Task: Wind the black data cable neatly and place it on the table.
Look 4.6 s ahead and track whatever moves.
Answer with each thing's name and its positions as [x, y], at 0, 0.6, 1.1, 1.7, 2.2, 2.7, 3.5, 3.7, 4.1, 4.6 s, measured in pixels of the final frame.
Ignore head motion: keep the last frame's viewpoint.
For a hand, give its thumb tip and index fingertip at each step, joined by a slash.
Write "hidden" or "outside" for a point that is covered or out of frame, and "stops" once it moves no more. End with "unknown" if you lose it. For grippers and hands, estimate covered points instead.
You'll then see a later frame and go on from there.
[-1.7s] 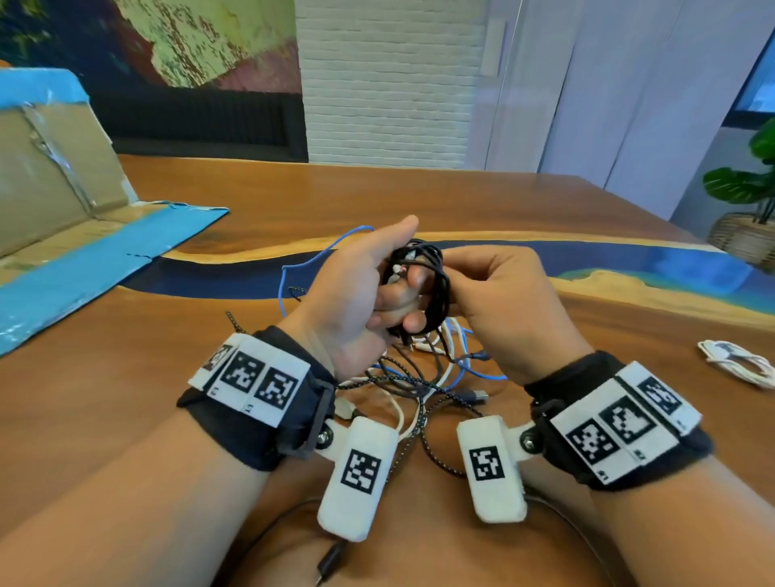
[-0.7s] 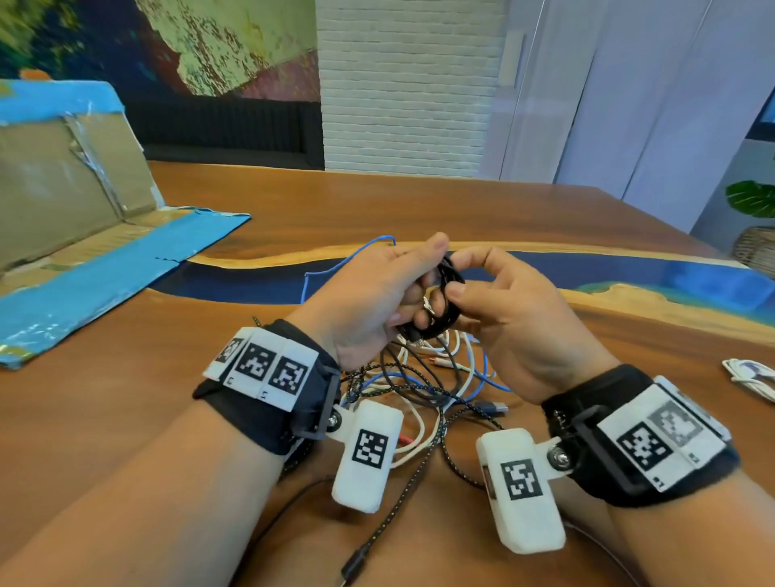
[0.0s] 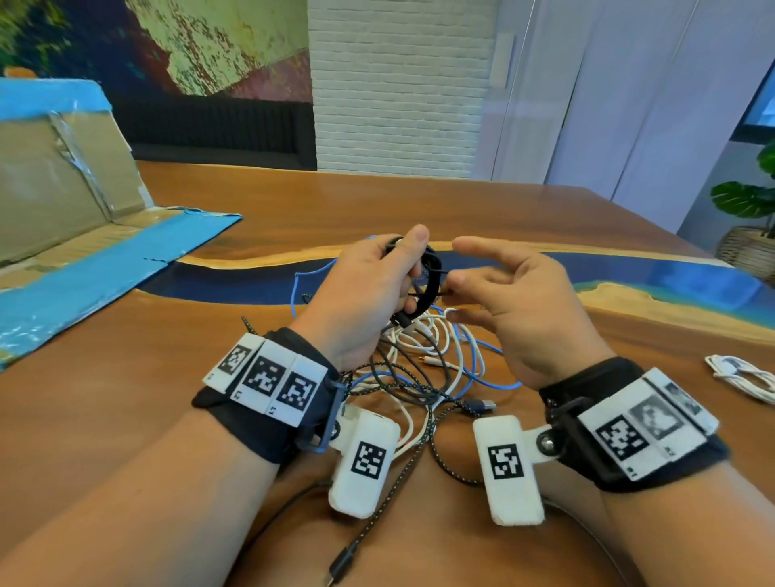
black data cable: [421, 281] [424, 275] [429, 271] [425, 267] [425, 265] [427, 267] [416, 243] [422, 236] [432, 238] [440, 251]
left hand: [416, 231]/[415, 273] [399, 209]/[411, 254] [412, 219]/[423, 261] [427, 211]/[412, 265] [419, 219]/[410, 263] [425, 229]/[411, 276] [396, 210]/[399, 247] [414, 216]/[415, 248] [435, 240]/[443, 248] [423, 242]/[425, 257]
right hand: [451, 277]/[454, 245] [457, 276]/[449, 279] [430, 280]/[417, 289] [442, 268]/[426, 278] [449, 256]/[425, 270] [443, 291]/[433, 257] [446, 273]/[443, 283] [455, 268]/[445, 271] [454, 253]/[434, 250] [466, 245]/[469, 212]

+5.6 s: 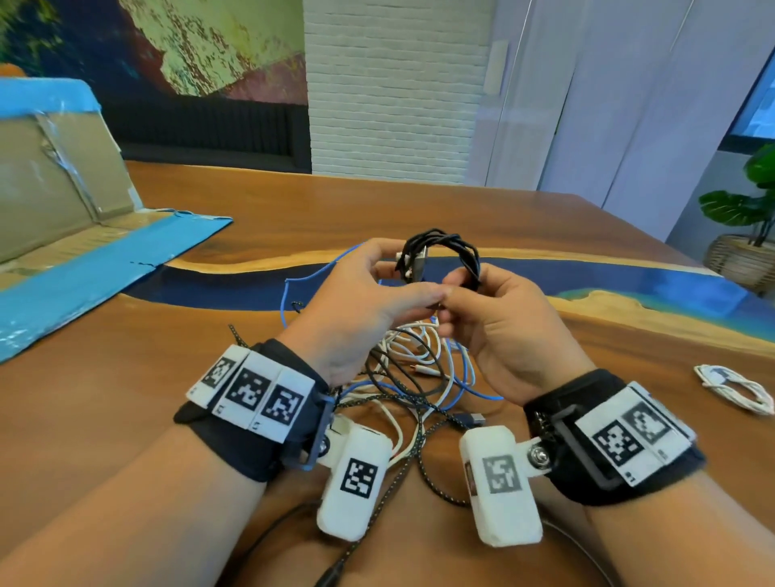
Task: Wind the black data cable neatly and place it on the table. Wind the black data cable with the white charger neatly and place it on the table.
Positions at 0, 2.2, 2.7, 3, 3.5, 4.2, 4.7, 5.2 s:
black data cable: [440, 257] hidden outside hidden hidden hidden hidden hidden
black data cable with white charger: hidden hidden [361, 366] [361, 366] [356, 350] [362, 268] [407, 259] [401, 256]

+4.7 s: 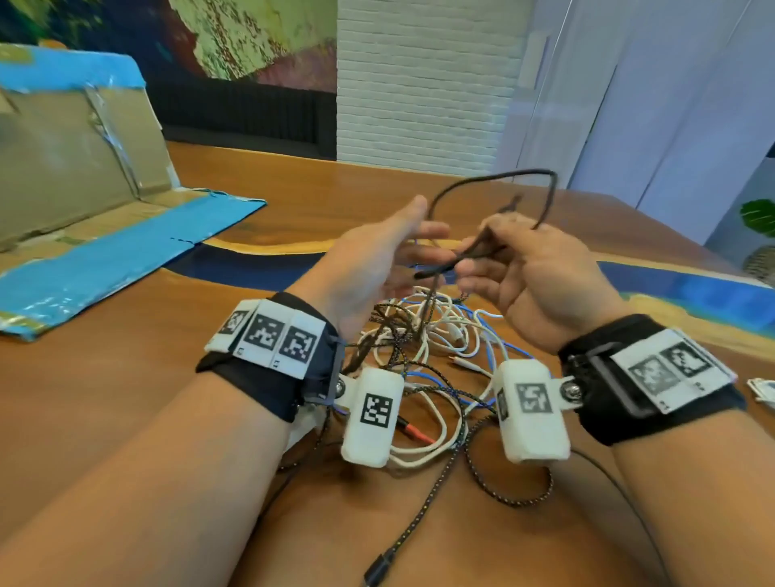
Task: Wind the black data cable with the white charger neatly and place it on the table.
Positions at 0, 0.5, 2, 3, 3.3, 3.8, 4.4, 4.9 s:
black data cable with white charger: [454, 248] [446, 245] [519, 262] [426, 261] [422, 276] [437, 304] [438, 307] [423, 273]
left hand: [422, 204]/[450, 239] [428, 228]/[442, 225] [468, 274]/[464, 306] [438, 212]/[466, 238] [442, 227]/[465, 223] [474, 271]/[494, 313] [467, 279]/[487, 287] [448, 212]/[480, 235]
right hand: [490, 219]/[485, 231] [489, 291]/[482, 293] [576, 244]/[569, 235] [494, 279]/[470, 280] [452, 322]/[454, 363] [517, 258]/[510, 284] [470, 302]/[473, 334] [493, 291]/[471, 282]

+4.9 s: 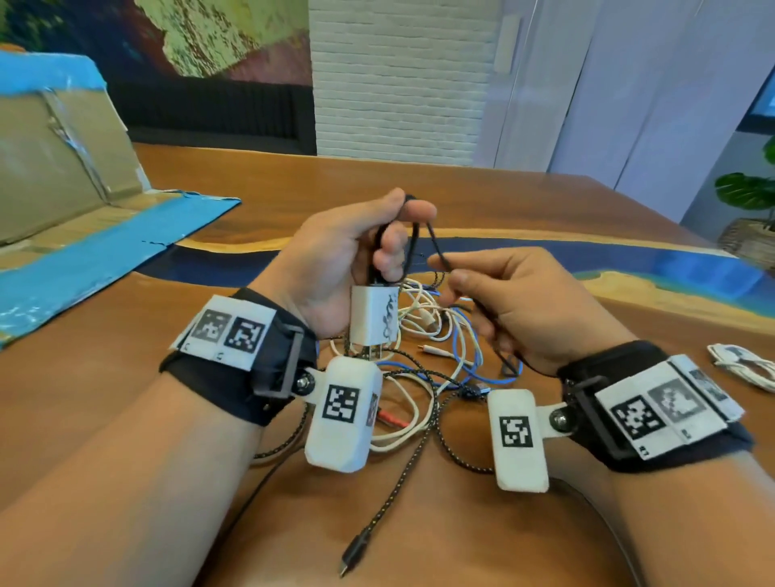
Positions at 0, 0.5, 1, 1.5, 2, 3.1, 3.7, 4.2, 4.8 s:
black data cable with white charger: [390, 260] [403, 291] [397, 252] [426, 300] [416, 274] [423, 277] [423, 274] [427, 271] [401, 260]
left hand: [401, 197]/[433, 218] [429, 253]/[441, 287] [403, 200]/[440, 213] [439, 264]/[423, 307] [424, 219]/[436, 251] [430, 227]/[435, 265] [426, 227]/[434, 266] [431, 227]/[435, 268] [397, 212]/[405, 250]
right hand: [453, 273]/[432, 265] [436, 278]/[435, 302] [476, 252]/[457, 260] [426, 299]/[440, 325] [480, 246]/[470, 236] [424, 280]/[422, 274] [454, 258]/[455, 256] [468, 257]/[466, 235] [468, 262]/[450, 247]

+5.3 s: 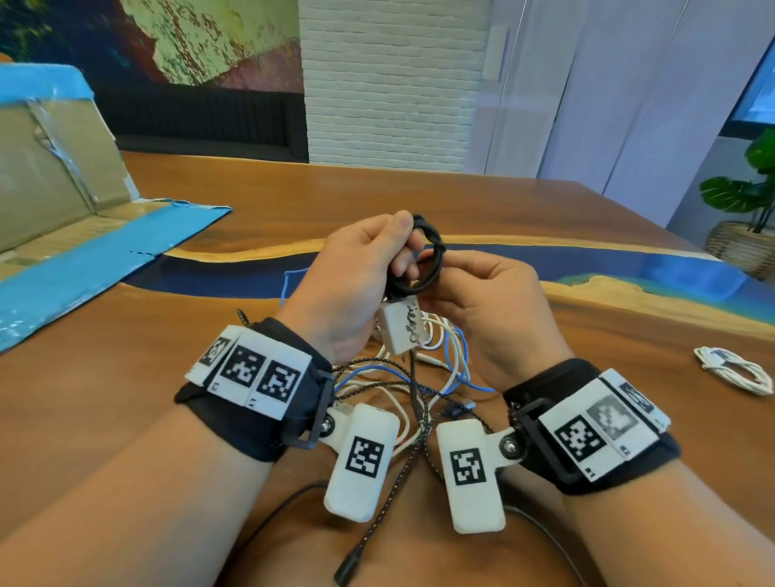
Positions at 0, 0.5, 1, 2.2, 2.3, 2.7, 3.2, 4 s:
black data cable with white charger: [413, 266] [415, 266] [416, 274] [423, 271] [420, 266] [413, 255] [405, 243] [440, 244]
left hand: [402, 216]/[419, 249] [407, 218]/[422, 250] [412, 229]/[423, 263] [413, 230]/[422, 263] [408, 225]/[419, 257] [389, 218]/[401, 248] [377, 203]/[395, 231] [421, 233]/[433, 260]
right hand: [426, 268]/[413, 265] [438, 260]/[429, 238] [431, 259]/[419, 250] [435, 275]/[444, 245] [437, 268]/[447, 242] [460, 244]/[470, 248] [436, 274]/[430, 285] [445, 254]/[436, 253]

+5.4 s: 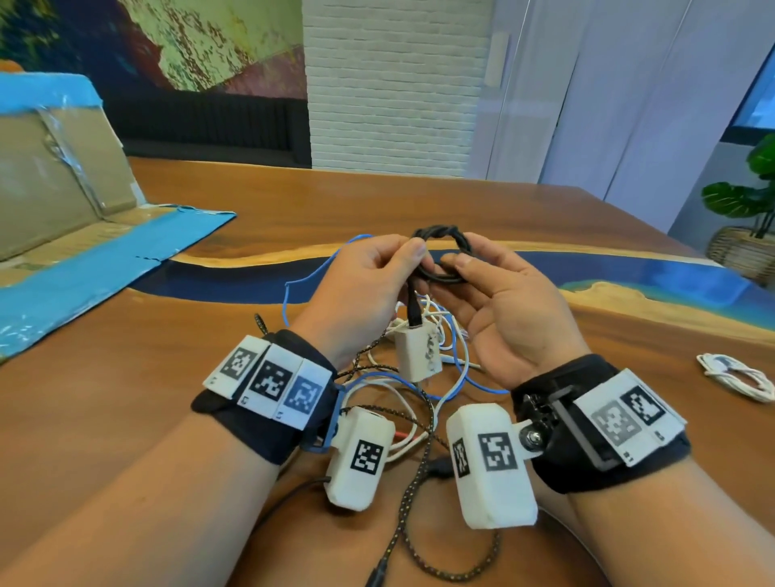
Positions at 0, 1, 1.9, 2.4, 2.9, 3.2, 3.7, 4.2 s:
black data cable with white charger: [437, 264] [433, 269] [445, 278] [444, 270] [435, 279] [421, 285] [421, 289] [428, 281]
left hand: [418, 242]/[432, 274] [412, 235]/[427, 269] [421, 264]/[431, 264] [394, 269]/[416, 259] [443, 287]/[438, 284] [413, 250]/[415, 243] [374, 245]/[396, 249] [410, 247]/[433, 273]
right hand: [455, 261]/[456, 239] [417, 270]/[423, 295] [444, 274]/[414, 284] [448, 266]/[418, 276] [431, 279]/[402, 292] [421, 278]/[395, 295] [422, 287]/[419, 305] [449, 254]/[440, 296]

